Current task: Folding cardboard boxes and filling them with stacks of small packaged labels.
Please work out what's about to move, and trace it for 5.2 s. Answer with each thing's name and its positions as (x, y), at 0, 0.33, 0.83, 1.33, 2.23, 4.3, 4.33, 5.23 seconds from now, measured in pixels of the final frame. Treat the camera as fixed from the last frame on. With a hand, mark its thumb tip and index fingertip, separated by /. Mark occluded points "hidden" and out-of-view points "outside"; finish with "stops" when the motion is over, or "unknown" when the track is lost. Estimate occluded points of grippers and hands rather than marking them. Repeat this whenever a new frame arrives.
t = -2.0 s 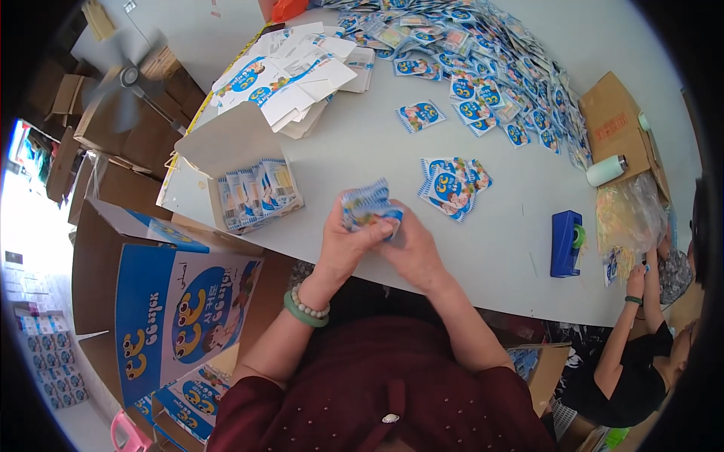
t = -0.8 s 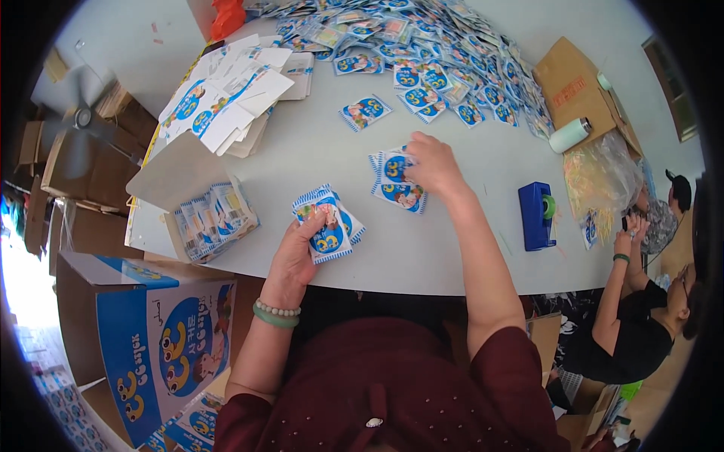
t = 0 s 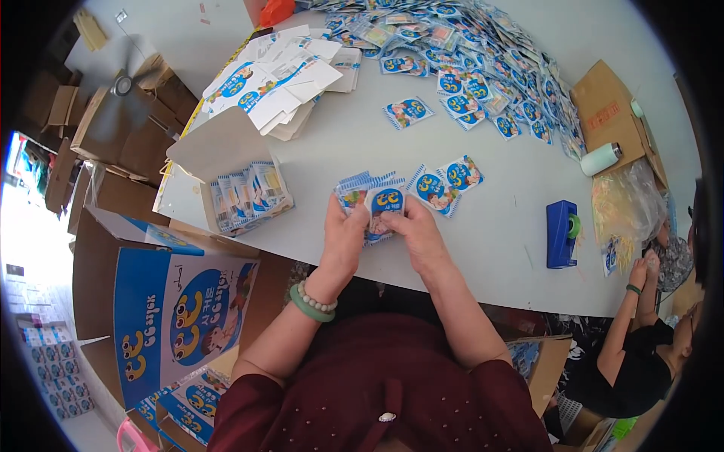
stack of blue and white packets: (364, 203) (366, 200) (358, 211) (364, 212) (340, 208) (341, 200) stops
small bunch of blue packets: (443, 185) (443, 185) (438, 188) (463, 194) hidden hidden hidden hidden
handful of blue packets: (463, 97) (463, 97) (463, 97) (463, 97) (464, 100) (428, 203) (428, 204) (451, 184)
left hand: (364, 201)/(359, 188) (382, 207)/(367, 188) (366, 204)/(360, 194) (373, 207)/(366, 194) (327, 205)/(336, 190) (325, 194)/(339, 181) stops
right hand: (385, 216)/(381, 204) (378, 218)/(384, 205) (432, 202)/(434, 192) (469, 199)/(471, 184) (467, 101)/(482, 89) (426, 235)/(418, 220) (427, 234)/(420, 218) (458, 201)/(461, 184)

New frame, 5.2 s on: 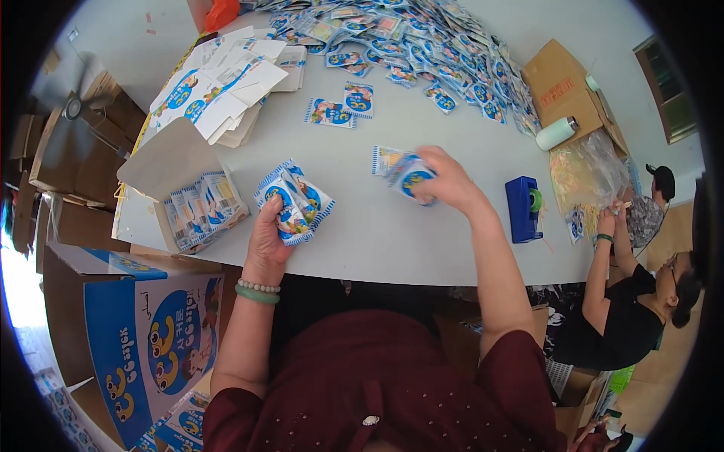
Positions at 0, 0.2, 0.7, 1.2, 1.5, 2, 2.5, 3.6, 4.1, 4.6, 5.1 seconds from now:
stack of blue and white packets: (294, 201) (298, 203) (304, 204) (323, 203) (336, 201) (183, 196) (233, 194) (233, 191) (224, 193) hidden hidden
small white and blue display box: (198, 206) (198, 206) (198, 206) (198, 206) (198, 206) (201, 203) (227, 198) (223, 200) (224, 200) (229, 200) (311, 206)
handful of blue packets: (407, 173) (396, 171) (396, 190) (361, 199) hidden hidden hidden hidden hidden hidden hidden
left hand: (278, 198)/(291, 184) (281, 198)/(294, 183) (307, 192)/(309, 182) (324, 181)/(318, 180) (340, 201)/(316, 172) (181, 181)/(177, 167) (234, 186)/(193, 180) (240, 201)/(216, 179) (230, 217)/(214, 191) (191, 207)/(178, 190) (280, 212)/(268, 190)
right hand: (416, 189)/(417, 172) (404, 183)/(409, 164) (408, 208)/(408, 185) (352, 206)/(347, 186) (338, 215)/(335, 186) (255, 206)/(242, 192) (271, 230)/(271, 228) (256, 216)/(246, 202) (252, 224)/(239, 202) (302, 180)/(297, 167) (381, 194)/(376, 175)

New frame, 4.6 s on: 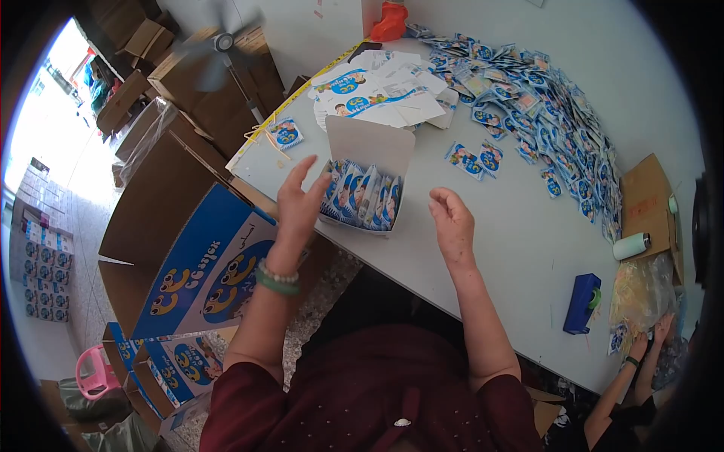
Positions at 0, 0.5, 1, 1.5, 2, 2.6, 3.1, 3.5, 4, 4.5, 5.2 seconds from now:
small white and blue display box: (363, 192) (434, 226) (436, 231) (440, 229) (430, 226) (429, 227) (431, 228) (428, 238) (430, 238) (441, 235) (432, 230)
left hand: (329, 181)/(322, 162) (407, 221)/(402, 199) (417, 225)/(409, 219) (422, 232)/(421, 219) (435, 246)/(447, 218) (391, 193)/(394, 183) (413, 210)/(421, 181) (403, 231)/(422, 210) (395, 257)/(418, 228) (421, 253)/(434, 229) (430, 270)/(438, 225)
right hand: (430, 204)/(430, 192) (486, 241)/(488, 225) (451, 248)/(445, 248) (481, 236)/(478, 225) (454, 232)/(457, 206) (449, 233)/(460, 211) (450, 230)/(455, 200) (450, 232)/(444, 219) (467, 269)/(455, 242) (462, 262)/(451, 241) (442, 265)/(449, 232)

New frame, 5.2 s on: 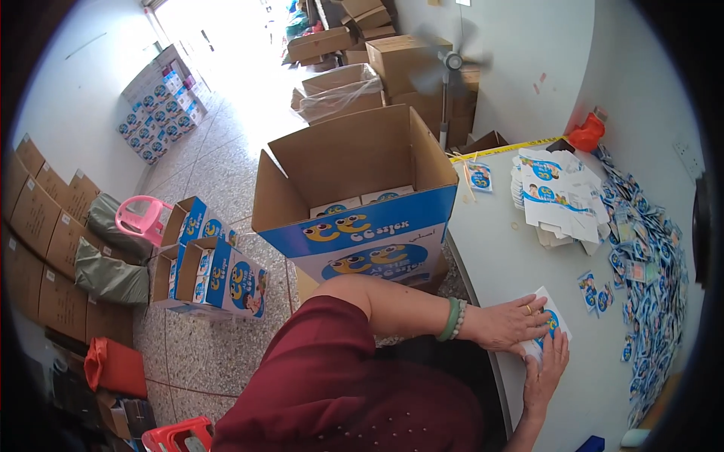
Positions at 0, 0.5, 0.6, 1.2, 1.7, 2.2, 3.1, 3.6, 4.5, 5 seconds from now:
left hand: (518, 355)/(548, 325) (516, 346)/(547, 324) (515, 348)/(546, 327) (517, 353)/(538, 331) (512, 351)/(543, 332) (508, 346)/(544, 320) (521, 331)/(544, 311) (520, 332)/(544, 312) (520, 329)/(546, 313) (521, 335)/(542, 312)
right hand: (529, 358)/(548, 336) (530, 354)/(546, 335) (531, 355)/(544, 339) (531, 363)/(540, 345) (522, 366)/(534, 353) (523, 354)/(532, 344) outside outside outside outside

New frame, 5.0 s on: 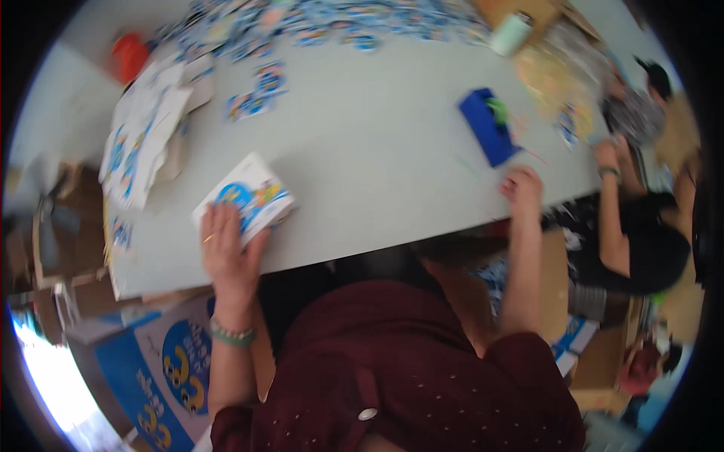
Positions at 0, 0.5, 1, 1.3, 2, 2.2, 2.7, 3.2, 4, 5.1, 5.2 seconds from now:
small white and blue display box: (244, 202) (247, 188) (248, 188) (246, 191) (256, 185) (255, 189) (173, 257) (94, 381) (144, 364) (161, 348) (155, 348)
left hand: (259, 232)/(231, 206) (273, 215)/(245, 194) (273, 218)/(251, 204) (277, 225)/(266, 212) (285, 197)/(271, 178) (281, 179)/(248, 138) (187, 268)/(126, 182) (95, 376)/(57, 342) (153, 376)/(122, 340) (177, 368)/(146, 324) (172, 368)/(136, 329)
right hand: (507, 174)/(509, 168) (272, 207)/(277, 210) (277, 202)/(291, 195) (279, 199)/(279, 190) (341, 146)/(340, 140) (330, 150)/(324, 140) (330, 154)/(323, 155) (347, 156)/(344, 155) (357, 151)/(351, 147) stops

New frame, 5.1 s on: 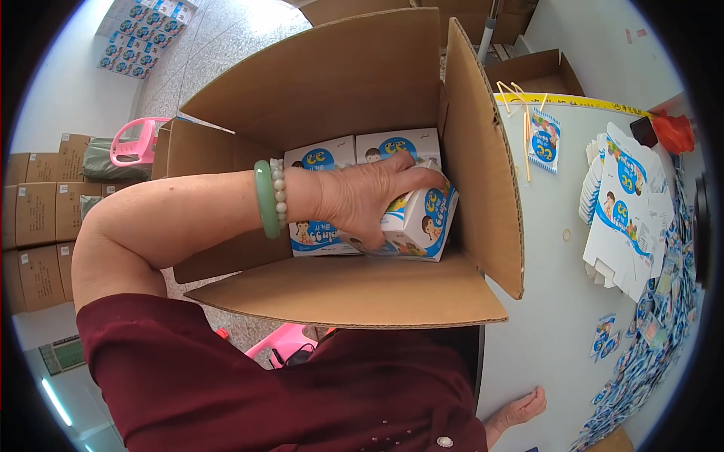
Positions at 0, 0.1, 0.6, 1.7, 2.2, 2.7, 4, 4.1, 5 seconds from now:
small white and blue display box: (405, 217) (408, 214) (410, 209) (406, 216) (406, 211) (406, 215) (366, 207) (391, 202) hidden
flat printed box blank: (624, 229) (624, 229) (624, 229) (624, 229) (624, 229) (624, 229) (624, 229) (621, 230) (592, 329)
left hand: (376, 242)/(438, 189) (376, 238)/(436, 178) (380, 239)/(432, 174) (384, 247)/(435, 194) (385, 257)/(426, 167) (391, 248)/(414, 171) (387, 225)/(409, 205) (391, 226)/(420, 190) (509, 357)/(580, 365)
right hand: (533, 395)/(539, 387) (534, 395)/(540, 388) (535, 396)/(541, 389) (535, 395)/(541, 387) (535, 394)/(541, 387) (535, 395)/(541, 388) (566, 331)/(585, 321) (575, 285)/(602, 265) (640, 387)/(646, 369)

